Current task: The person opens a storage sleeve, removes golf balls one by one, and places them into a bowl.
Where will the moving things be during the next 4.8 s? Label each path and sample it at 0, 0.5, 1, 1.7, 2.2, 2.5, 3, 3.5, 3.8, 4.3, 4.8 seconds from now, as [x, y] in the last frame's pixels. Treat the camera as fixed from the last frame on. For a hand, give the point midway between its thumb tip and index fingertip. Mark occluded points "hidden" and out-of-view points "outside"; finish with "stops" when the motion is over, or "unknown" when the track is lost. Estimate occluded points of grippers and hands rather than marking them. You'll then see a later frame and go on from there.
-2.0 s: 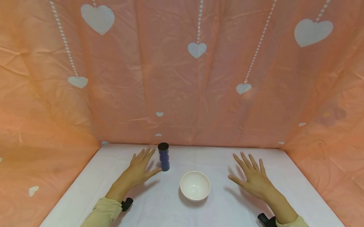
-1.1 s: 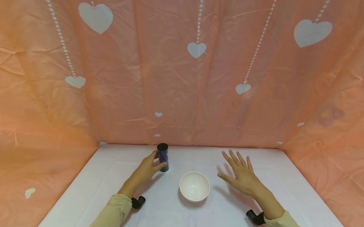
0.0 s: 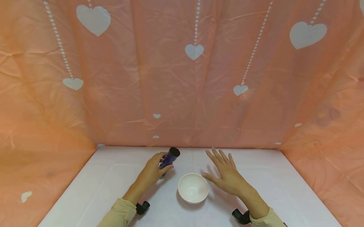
clear plastic tube: [168, 162] [172, 163] [177, 167] [182, 174] [182, 175] [183, 175] [183, 175] [182, 174] [183, 173] [183, 173] [184, 176]
black tube cap: [175, 152] [182, 155] [189, 163] [196, 170] [197, 172] [197, 173] [198, 174] [197, 173] [197, 171] [198, 170] [199, 174]
blue golf ball: [171, 158] [177, 159] [184, 165] [189, 171] [190, 173] [190, 174] [191, 175] [190, 174] [191, 172] [192, 171] [192, 174]
blue golf ball: [167, 163] [171, 164] [175, 168] [180, 174] [180, 175] [180, 175] [181, 175] [180, 174] [181, 173] [181, 173] [182, 176]
blue golf ball: [163, 167] [165, 169] [169, 173] [172, 177] stops
left hand: [169, 160] [174, 163] [179, 169] [183, 175] stops
right hand: [203, 163] [197, 162] [196, 165] [192, 170] [192, 172] [192, 174] [194, 176] [193, 174] [193, 173] [194, 172] [196, 175]

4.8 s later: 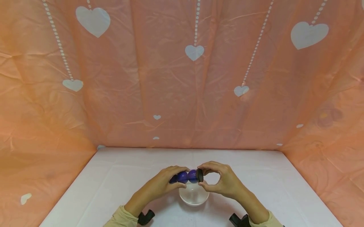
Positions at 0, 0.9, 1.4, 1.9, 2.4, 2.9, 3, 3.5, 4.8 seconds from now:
clear plastic tube: [184, 177] [184, 175] [184, 177] [185, 175] [185, 177] [181, 173] [181, 173] [179, 172] [173, 175]
black tube cap: [200, 175] [200, 173] [200, 175] [200, 173] [201, 175] [201, 172] [202, 172] [203, 170] [217, 176]
blue golf ball: [193, 176] [193, 174] [193, 175] [193, 173] [193, 176] [190, 172] [189, 172] [187, 171] [181, 174]
blue golf ball: [183, 177] [182, 175] [183, 177] [183, 175] [183, 177] [179, 173] [178, 173] [176, 172] [170, 175]
blue golf ball: [173, 179] [174, 177] [174, 179] [174, 177] [174, 179] [170, 175] [169, 175] [168, 174] [162, 177]
left hand: [186, 178] [186, 176] [186, 178] [186, 176] [186, 177] [182, 175] [181, 174] [180, 174] [173, 177]
right hand: [196, 177] [196, 174] [198, 177] [197, 175] [198, 176] [198, 173] [198, 173] [200, 171] [214, 176]

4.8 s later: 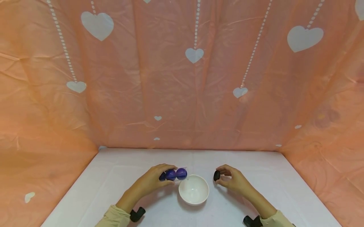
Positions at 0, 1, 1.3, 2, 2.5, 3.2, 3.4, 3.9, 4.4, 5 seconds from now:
right hand: [214, 176] [217, 182] [219, 183] [217, 178] [204, 173] [194, 176] [192, 176] [190, 176] stops

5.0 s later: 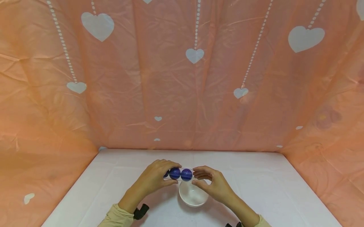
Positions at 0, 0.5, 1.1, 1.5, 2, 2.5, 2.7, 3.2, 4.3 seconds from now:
blue golf ball: [187, 175] [186, 175] [188, 175] [192, 176] [194, 177] [197, 180] [200, 180] [201, 184] [194, 196]
right hand: [190, 177] [189, 177] [189, 178] [190, 177] [191, 178] [194, 181] [196, 182] [198, 186] [199, 186]

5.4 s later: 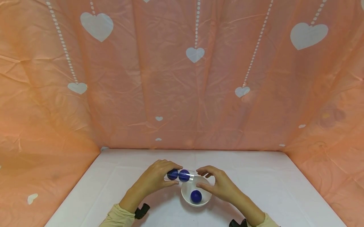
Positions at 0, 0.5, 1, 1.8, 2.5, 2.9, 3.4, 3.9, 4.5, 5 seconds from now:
blue golf ball: [184, 175] [185, 177] [191, 178] [194, 179] [197, 178] [201, 178] [202, 180] [204, 182] [204, 183] [192, 191]
blue golf ball: [173, 174] [174, 175] [180, 176] stops
right hand: [194, 179] [191, 180] [191, 181] [192, 180] [195, 179] [197, 179] [199, 181] [201, 183] stops

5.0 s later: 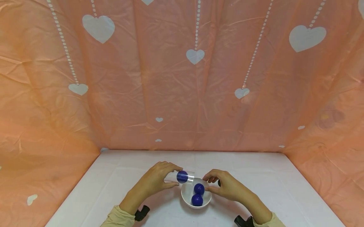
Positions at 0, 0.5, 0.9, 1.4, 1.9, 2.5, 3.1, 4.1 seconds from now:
blue golf ball: [182, 177] [183, 177] [183, 177] [185, 177] [188, 178] [195, 180] [196, 180] [201, 180]
right hand: [202, 186] [200, 185] [197, 182] [194, 180] [193, 181] [193, 181] [193, 182] [198, 181]

